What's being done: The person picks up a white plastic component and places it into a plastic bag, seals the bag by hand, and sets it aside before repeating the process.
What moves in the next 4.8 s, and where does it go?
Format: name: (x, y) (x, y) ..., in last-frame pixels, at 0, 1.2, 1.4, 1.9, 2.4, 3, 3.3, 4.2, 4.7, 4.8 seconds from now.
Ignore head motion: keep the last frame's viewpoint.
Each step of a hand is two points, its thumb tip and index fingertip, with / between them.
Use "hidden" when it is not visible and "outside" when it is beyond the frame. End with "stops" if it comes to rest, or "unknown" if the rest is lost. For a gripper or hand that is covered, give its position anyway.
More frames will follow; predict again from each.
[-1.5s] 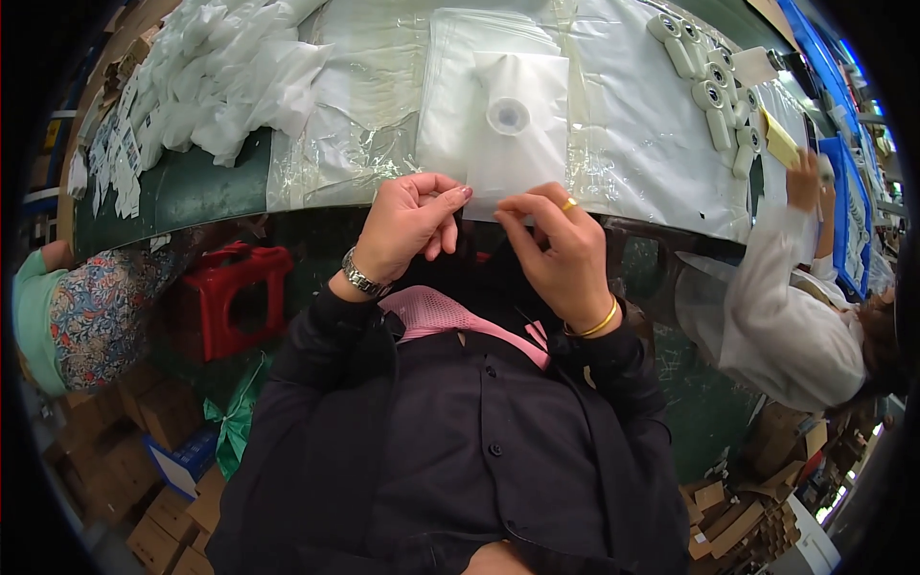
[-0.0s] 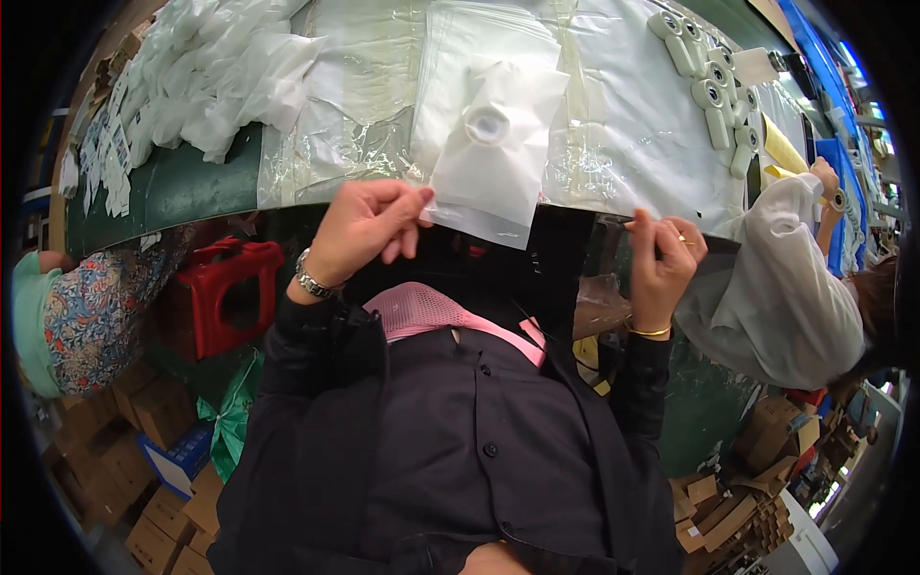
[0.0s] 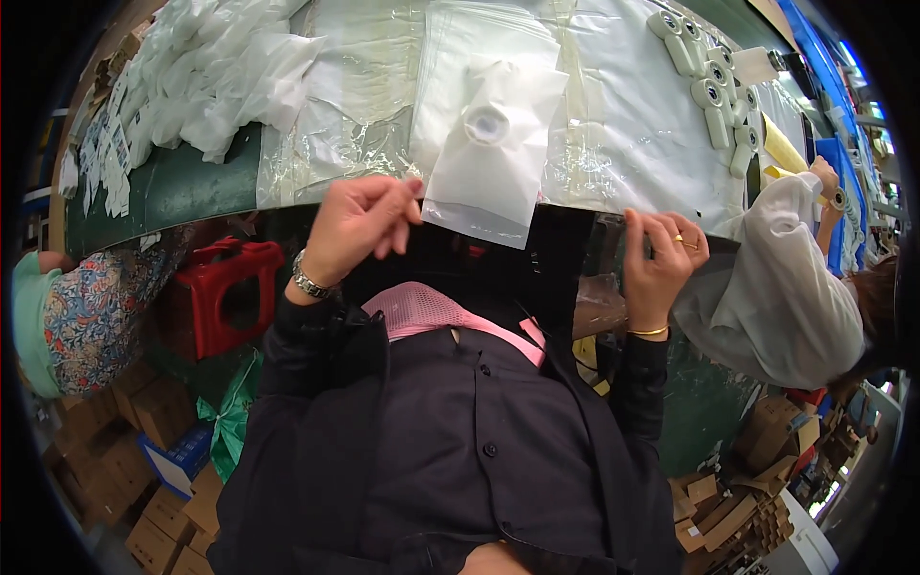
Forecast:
white mini fan in frosted bag: (490, 148) (507, 126) (502, 125) (499, 107) (442, 103) (230, 11) outside hidden hidden hidden
white mini fan: (671, 39) (671, 39) (671, 39) (671, 39) (671, 39) (671, 39) (671, 39) (668, 35) (619, 78) (612, 105)
white mini fan: (696, 43) (696, 43) (696, 43) (696, 43) (696, 43) (696, 43) (696, 43) (691, 37) (629, 55) (612, 73)
left hand: (410, 195)/(414, 198) (467, 124)/(450, 134) (458, 119)/(443, 134) (481, 150)/(458, 97) (385, 89)/(392, 66) (238, 25)/(212, 18) outside (373, 129)/(371, 123) (380, 129)/(377, 124) (382, 130)/(380, 126)
right hand: (643, 211)/(651, 204) (525, 142)/(534, 165) (518, 140)/(533, 167) (539, 143)/(543, 138) (533, 139)/(542, 134) (558, 149)/(563, 144) (566, 158)/(570, 152) (666, 52)/(682, 54) (631, 101)/(633, 79) (631, 115)/(628, 90)

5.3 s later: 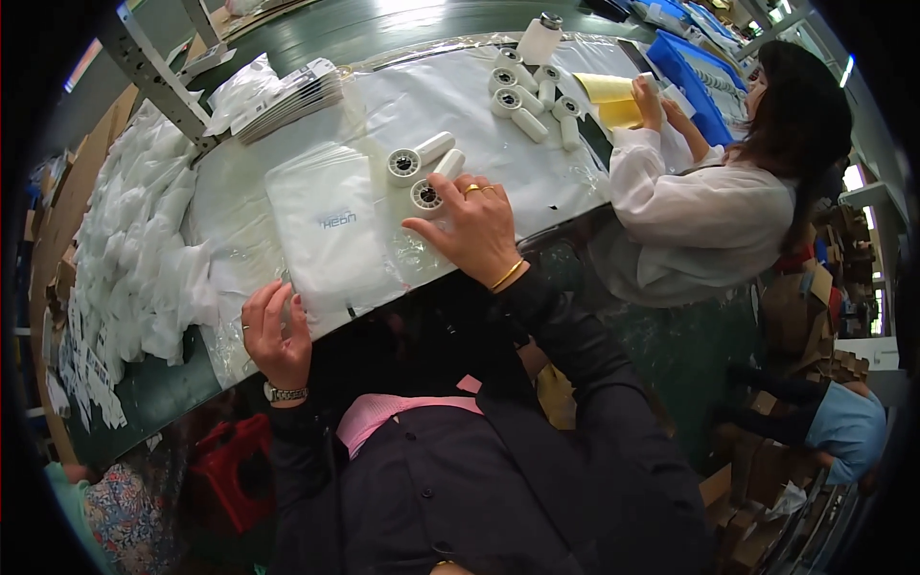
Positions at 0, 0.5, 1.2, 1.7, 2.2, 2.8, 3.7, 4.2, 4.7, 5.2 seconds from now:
white mini fan: (436, 183) (443, 209) (377, 288) (378, 303) (372, 305) (358, 277) (337, 227) (345, 227) stops
frosted plastic bag: (331, 237) (331, 237) (335, 237) (336, 236) (333, 238) (341, 226) (338, 234) (347, 239) stops
left hand: (294, 299)/(287, 286) (324, 302)/(318, 288) (353, 294)/(348, 279) (345, 271)/(340, 273) (346, 270)/(340, 266) (340, 280)/(326, 264) (343, 282)/(324, 239) (341, 303)/(322, 261) (336, 299)/(315, 271) (340, 301)/(323, 272)
right hand: (417, 215)/(433, 178) (437, 238)/(445, 201) (400, 321)/(386, 278) (406, 331)/(383, 295) (397, 335)/(372, 300) (375, 299)/(366, 259) (388, 265)/(382, 238) (413, 275)/(410, 256) (414, 279)/(412, 268) (364, 305)/(362, 298)

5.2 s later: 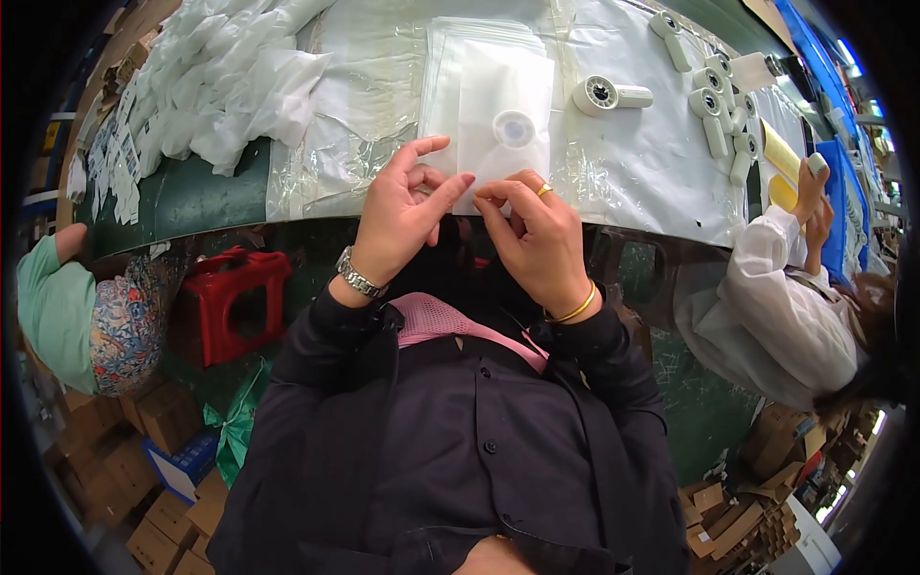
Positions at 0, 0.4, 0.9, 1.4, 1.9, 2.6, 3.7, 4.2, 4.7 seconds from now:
white mini fan: (512, 118) (510, 115) (487, 114) (493, 112) (483, 109) (482, 108) (472, 109) (468, 113) (508, 121)
frosted plastic bag: (503, 131) (502, 123) (479, 119) (486, 104) (476, 104) (477, 104) (468, 116) (464, 120) (500, 129)
left hand: (455, 184)/(448, 145) (455, 179)/(451, 136) (426, 176)/(419, 127) (426, 163)/(414, 116) (428, 163)/(417, 119) (423, 158)/(412, 117) (401, 162)/(418, 158) (393, 176)/(413, 170) (447, 176)/(453, 145)
right hand: (483, 202)/(486, 194) (467, 196)/(473, 187) (443, 199)/(453, 194) (450, 203)/(465, 196) (434, 192)/(451, 188) (450, 211)/(465, 199) (642, 223)/(646, 218) (606, 217)/(603, 211) (573, 253)/(573, 243)

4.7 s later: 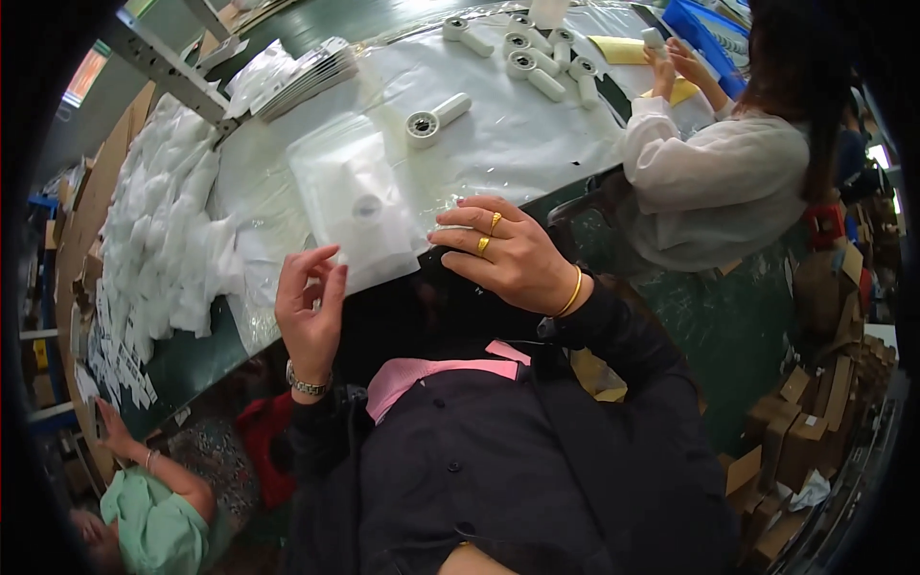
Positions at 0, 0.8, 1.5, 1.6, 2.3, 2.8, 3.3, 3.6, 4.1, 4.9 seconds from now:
white mini fan: (364, 198) (364, 198) (364, 198) (364, 198) (364, 198) (364, 198) (358, 209) (362, 208) (370, 209) (292, 226)
frosted plastic bag: (361, 208) (361, 208) (361, 208) (361, 208) (361, 208) (361, 208) (356, 215) (354, 199) (362, 196) (296, 219)
left hand: (344, 268)/(335, 244) (423, 295)/(426, 274) (420, 317)/(424, 294) (419, 316)/(425, 294) (306, 291)/(299, 272) (339, 293)/(343, 264) (344, 282)/(348, 270) (341, 245)/(341, 249) (344, 228)/(343, 242) (279, 229)/(271, 209)
right hand: (463, 267)/(456, 259) (418, 330)/(427, 322) (424, 328)/(428, 325) (425, 328)/(429, 324) (475, 240)/(481, 240) (430, 255)/(392, 251) (420, 241)/(403, 241) (404, 221)/(404, 220) (392, 204)/(408, 215) (405, 206)/(401, 194)

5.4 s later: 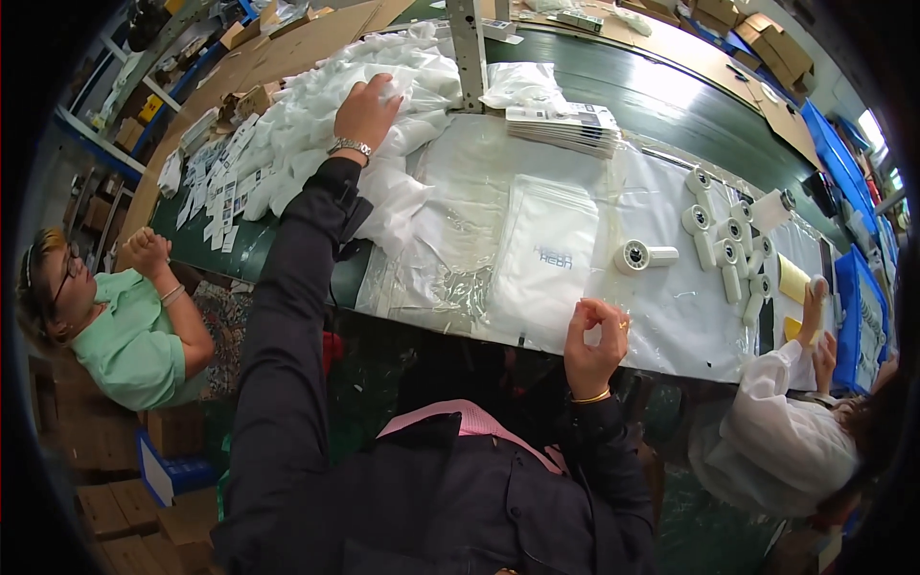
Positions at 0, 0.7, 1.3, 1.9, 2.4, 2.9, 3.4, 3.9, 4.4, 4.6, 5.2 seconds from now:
white mini fan: (644, 256) (644, 256) (644, 252) (563, 321) (547, 344) (548, 349) (556, 323) (561, 319) (555, 319) (552, 315) (540, 240)
left hand: (396, 100)/(387, 77) (456, 209)/(462, 189) (526, 326)/(539, 301) (529, 323)/(535, 307) (528, 302)/(529, 297) (532, 305)/(535, 298) (536, 313)/(540, 304) (537, 317)/(539, 310) (539, 323)/(539, 310) (545, 334)/(549, 296) (527, 283)/(528, 236)
right hand: (581, 308)/(583, 304) (685, 382)/(689, 381) (613, 251)/(645, 237) (546, 355)/(563, 318) (545, 379)/(546, 343) (541, 384)/(544, 343) (537, 350)/(577, 304) (542, 343)/(582, 300) (560, 356)/(586, 296) (587, 331)/(605, 291) (569, 329)/(572, 334)

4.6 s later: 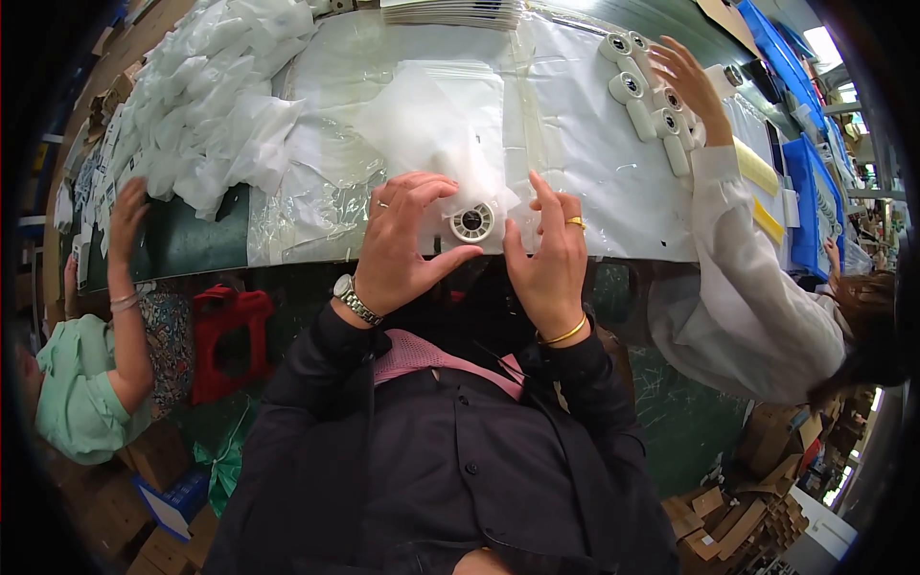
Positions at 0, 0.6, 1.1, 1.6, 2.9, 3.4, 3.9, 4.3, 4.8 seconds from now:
white mini fan: (467, 211) (439, 127) (430, 145) (431, 150) (435, 152) (435, 153) (433, 153) (434, 154) (424, 159)
frosted plastic bag: (434, 151) (457, 158) (453, 171) (449, 175) (454, 175) (452, 175) (450, 174) (447, 181) (434, 194)
left hand: (465, 236)/(460, 189) (433, 181)/(423, 126) (409, 228)/(398, 170) (419, 248)/(397, 202) (409, 239)/(414, 261) (410, 241)/(414, 261) (410, 241)/(414, 261) (406, 238)/(407, 259) (354, 240)/(355, 227)
right hand: (515, 223)/(530, 174) (493, 225)/(499, 229) (493, 236)/(493, 250) (491, 232)/(495, 243) (418, 259)/(429, 251) (423, 259)/(434, 245) (423, 263)/(427, 253) (512, 258)/(520, 250) (541, 252)/(540, 235)

